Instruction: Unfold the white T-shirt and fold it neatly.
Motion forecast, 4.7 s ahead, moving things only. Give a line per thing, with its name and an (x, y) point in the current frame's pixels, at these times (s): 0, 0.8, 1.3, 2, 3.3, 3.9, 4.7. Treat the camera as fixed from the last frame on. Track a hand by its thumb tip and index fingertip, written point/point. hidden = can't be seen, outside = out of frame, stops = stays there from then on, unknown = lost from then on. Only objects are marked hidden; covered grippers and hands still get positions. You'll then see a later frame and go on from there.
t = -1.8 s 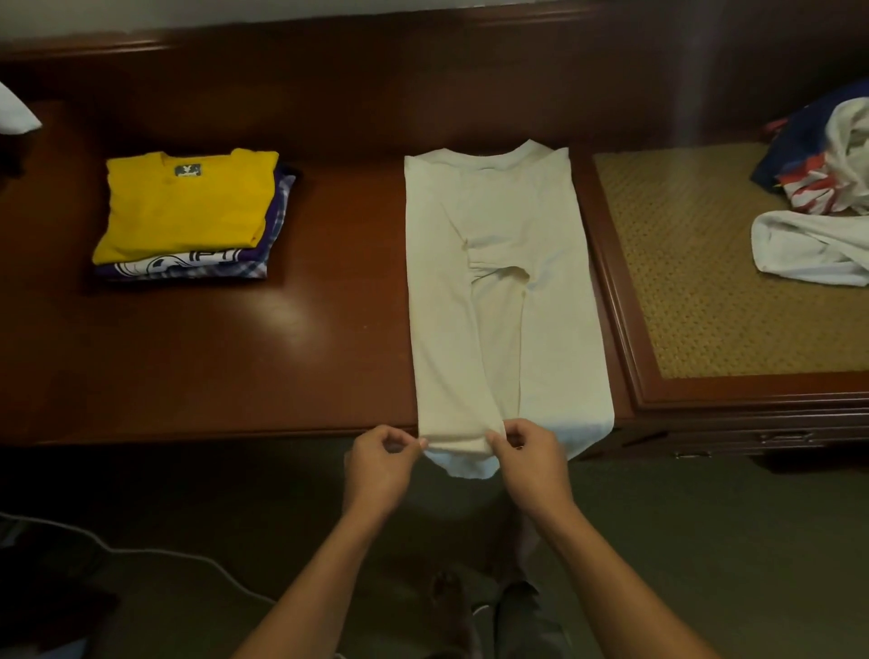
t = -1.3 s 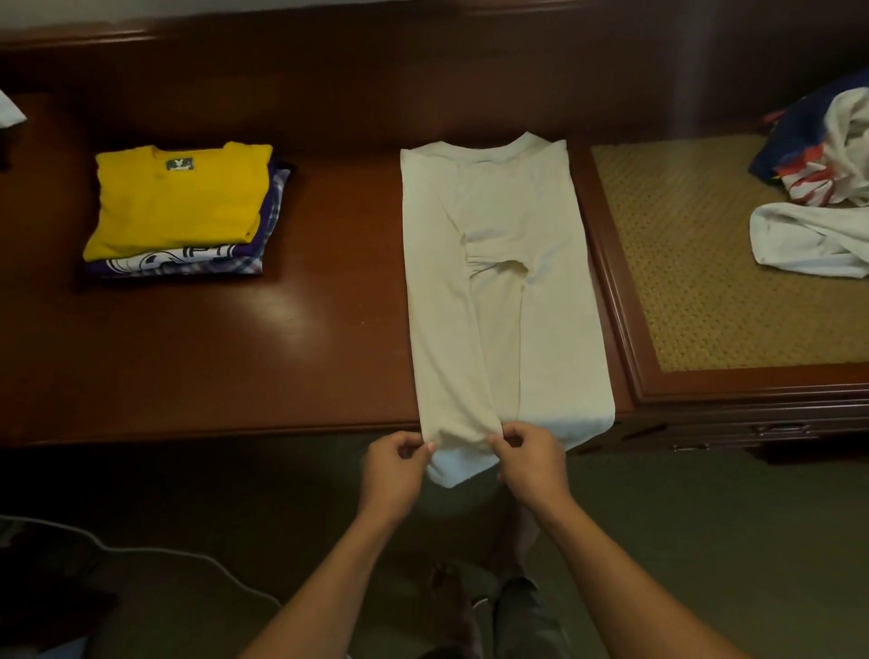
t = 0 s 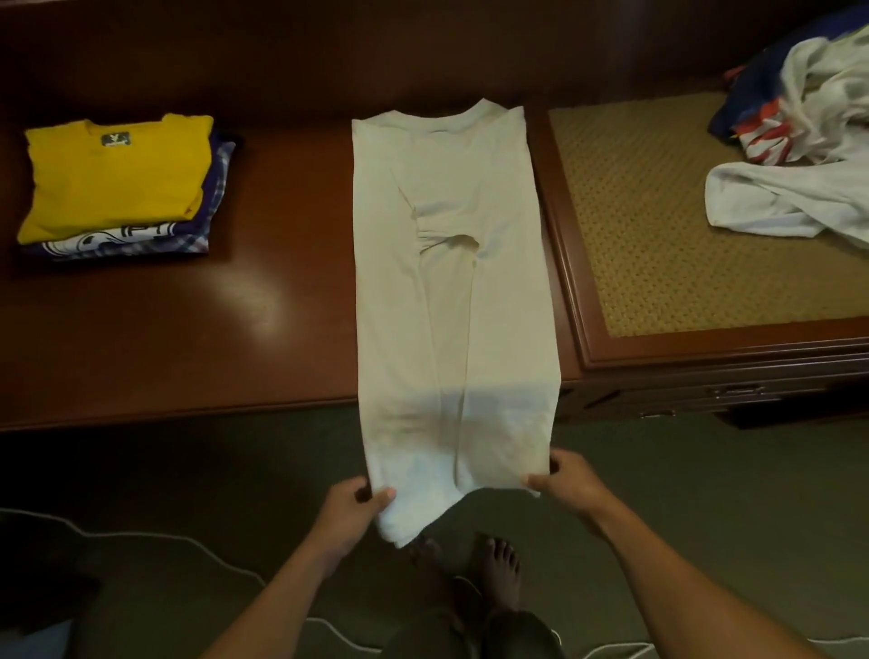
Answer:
white T-shirt with football player print: (452, 299) (464, 328) (468, 308) (446, 232) stops
left hand: (392, 493)/(393, 492) (372, 541)/(384, 527) (377, 455)/(379, 444) (357, 264)/(356, 263) (366, 254)/(354, 257) (368, 359)/(357, 360) (338, 370)/(332, 368)
right hand: (521, 483)/(522, 465) (570, 501)/(580, 524) (590, 401)/(580, 401) (541, 235)/(535, 238) (528, 234)/(531, 234) (539, 314)/(551, 312) (565, 345)/(567, 342)

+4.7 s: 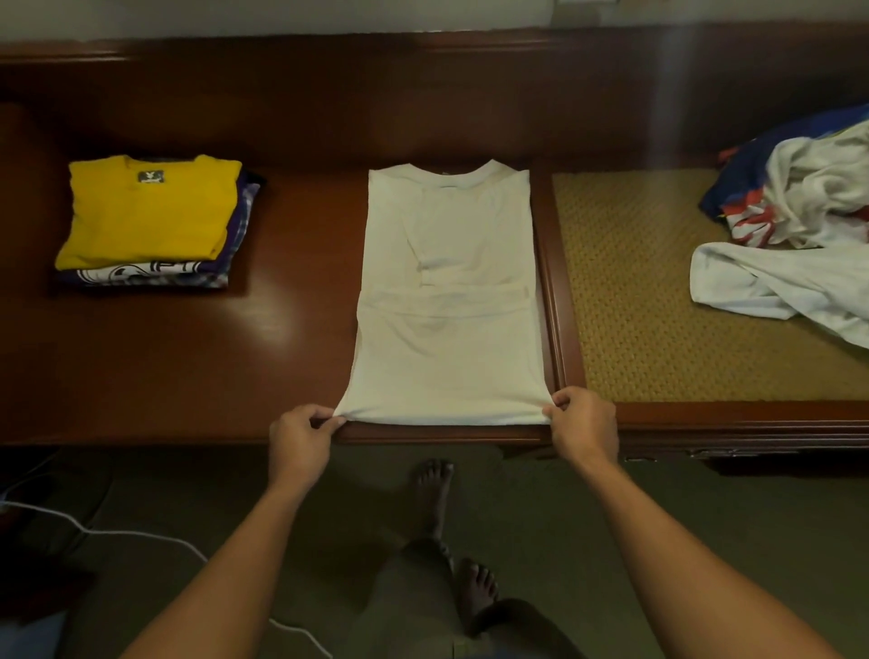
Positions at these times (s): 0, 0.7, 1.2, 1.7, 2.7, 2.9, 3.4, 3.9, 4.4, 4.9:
white T-shirt with football player print: (449, 299) (447, 301) (447, 299) (446, 275) (449, 220) (450, 232) (452, 233) (436, 240) (426, 266) (388, 299)
left hand: (339, 415)/(334, 411) (351, 415)/(342, 410) (355, 421)/(355, 401) (339, 374)/(347, 367) (368, 159)/(366, 162) (373, 180)/(369, 180) (382, 216)/(393, 203) (366, 239)/(376, 227) (346, 286)/(376, 269) (346, 343)/(368, 343)
right hand: (549, 406)/(551, 403) (534, 415)/(545, 395) (539, 421)/(531, 404) (556, 363)/(549, 352) (526, 168)/(528, 169) (517, 181)/(520, 179) (509, 216)/(513, 206) (478, 268)/(472, 260) (433, 307)/(422, 296) (473, 327)/(462, 315)

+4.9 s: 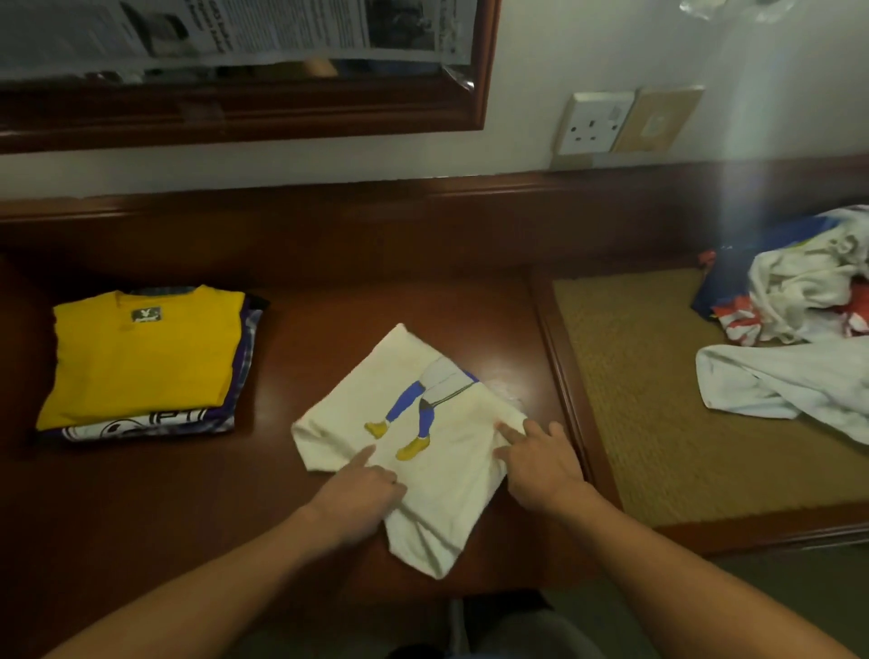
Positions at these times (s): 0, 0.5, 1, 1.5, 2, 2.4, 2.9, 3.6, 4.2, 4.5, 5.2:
white T-shirt with football player print: (414, 438) (419, 443) (410, 448) (406, 457) (399, 473) (378, 471) (273, 446) (239, 447) (250, 442) (253, 451) (247, 444)
left hand: (375, 494)/(396, 486) (324, 492)/(359, 451) (285, 532)/(334, 490) (300, 589)/(329, 551) (290, 590)/(299, 558) (218, 583)/(226, 556) (16, 510)/(44, 499) (27, 393)/(52, 407) (75, 376)/(59, 360) (99, 375)/(94, 359) (62, 396)/(68, 390)
right hand: (508, 465)/(491, 446) (507, 510)/(471, 469) (512, 554)/(494, 505) (539, 530)/(502, 500) (515, 524)/(501, 520) (494, 492)/(486, 482) (315, 412)/(308, 419) (211, 367)/(219, 382) (218, 353)/(242, 330) (212, 353)/(229, 339) (220, 367)/(239, 355)

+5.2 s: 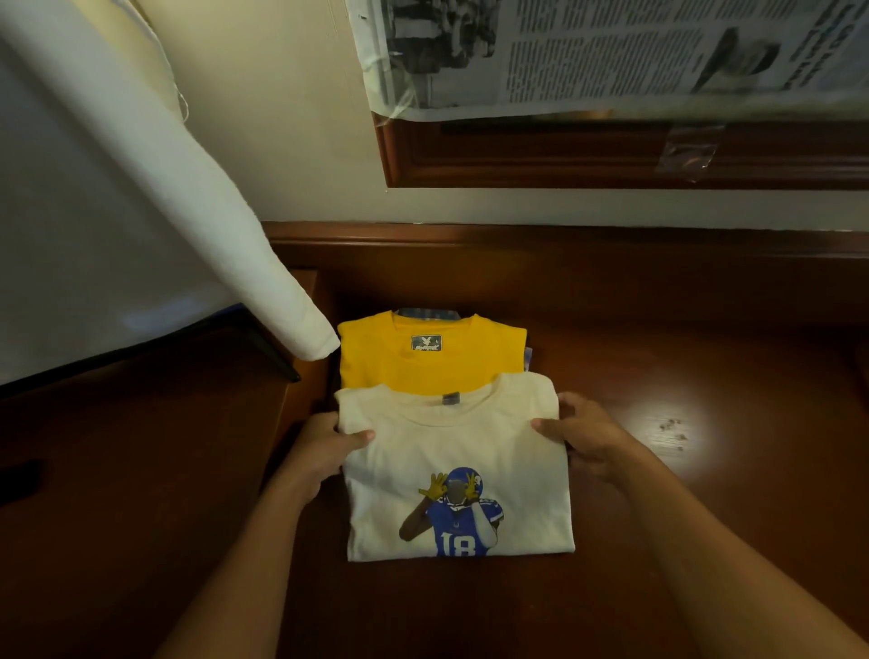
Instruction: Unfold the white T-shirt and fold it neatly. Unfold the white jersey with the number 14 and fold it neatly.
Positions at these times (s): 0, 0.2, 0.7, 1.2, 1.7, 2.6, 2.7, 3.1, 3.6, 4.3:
white T-shirt with football player print: (458, 473) (451, 446) (446, 414) (444, 381) (441, 393) (430, 392) (431, 394) (445, 381) stops
left hand: (372, 430)/(369, 422) (356, 402)/(359, 393) (371, 371)/(353, 355) (361, 318)/(351, 301) (356, 369)/(344, 348) (423, 416)/(403, 371) (429, 420)/(412, 380) (662, 533)/(635, 469) outside outside
right hand: (531, 423)/(537, 407) (541, 408)/(542, 394) (513, 375)/(527, 365) (522, 354)/(533, 338) (515, 381)/(528, 363) (467, 424)/(478, 379) (487, 427)/(500, 382) (823, 567)/(843, 501) outside outside

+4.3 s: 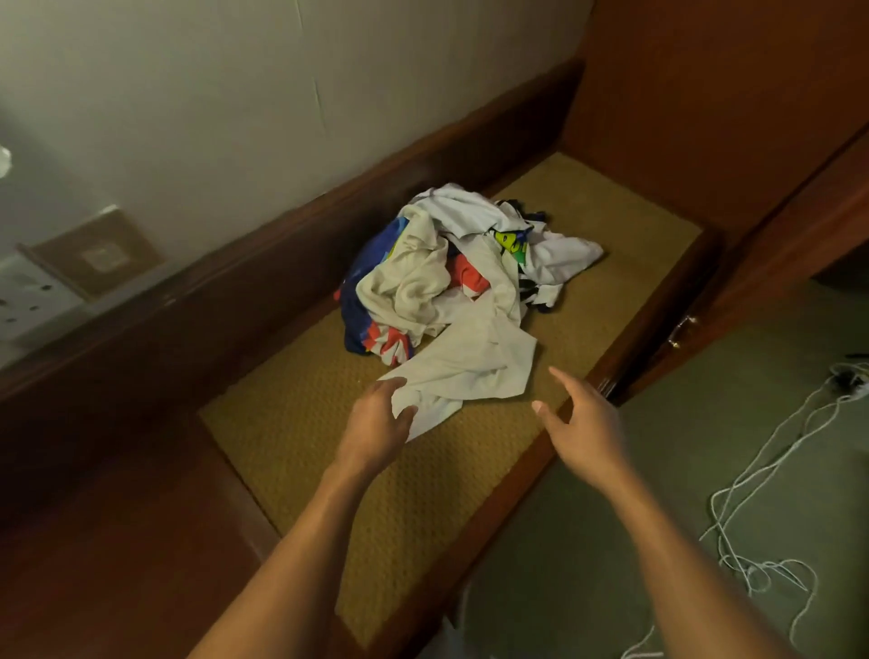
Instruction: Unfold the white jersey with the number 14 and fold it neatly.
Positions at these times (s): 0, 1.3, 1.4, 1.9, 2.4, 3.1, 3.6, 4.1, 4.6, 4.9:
white number 14 jersey: (472, 347) (370, 408) (376, 413) (389, 404) (392, 395) (303, 429) (388, 501) (384, 525) (383, 472) (388, 493)
left hand: (414, 408)/(404, 381) (287, 543)/(278, 545) (309, 533)/(297, 534) (414, 390)/(391, 380) (315, 463)/(317, 466) (99, 576)/(88, 568) (337, 599)/(339, 572) (382, 382)/(378, 354) (396, 362)/(412, 333) (394, 356)/(414, 328)
right hand: (534, 404)/(550, 365) (490, 374)/(480, 368) (497, 359)/(487, 351) (486, 332)/(469, 310) (474, 304)/(462, 301) (392, 260)/(374, 266) (492, 393)/(465, 393) (440, 357)/(446, 352) (479, 298)/(485, 297) (473, 346)/(463, 321)

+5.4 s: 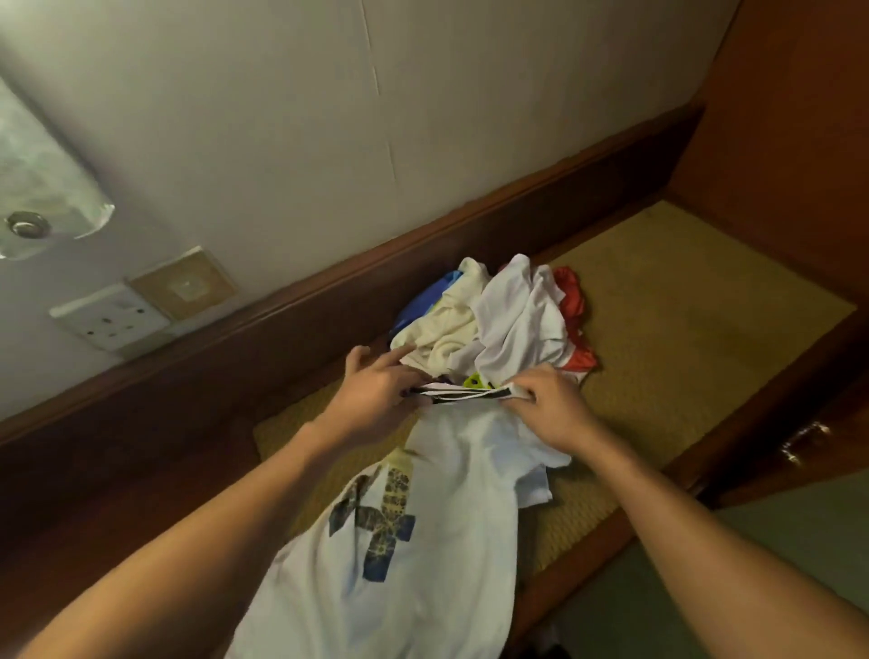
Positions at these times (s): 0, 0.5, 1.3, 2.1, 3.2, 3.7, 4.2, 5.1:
white number 14 jersey: (414, 530) (259, 607) hidden hidden hidden hidden hidden outside
left hand: (426, 394)/(428, 383) (121, 479)/(92, 462) unknown
right hand: (504, 400)/(517, 408) (275, 352)/(298, 364) unknown

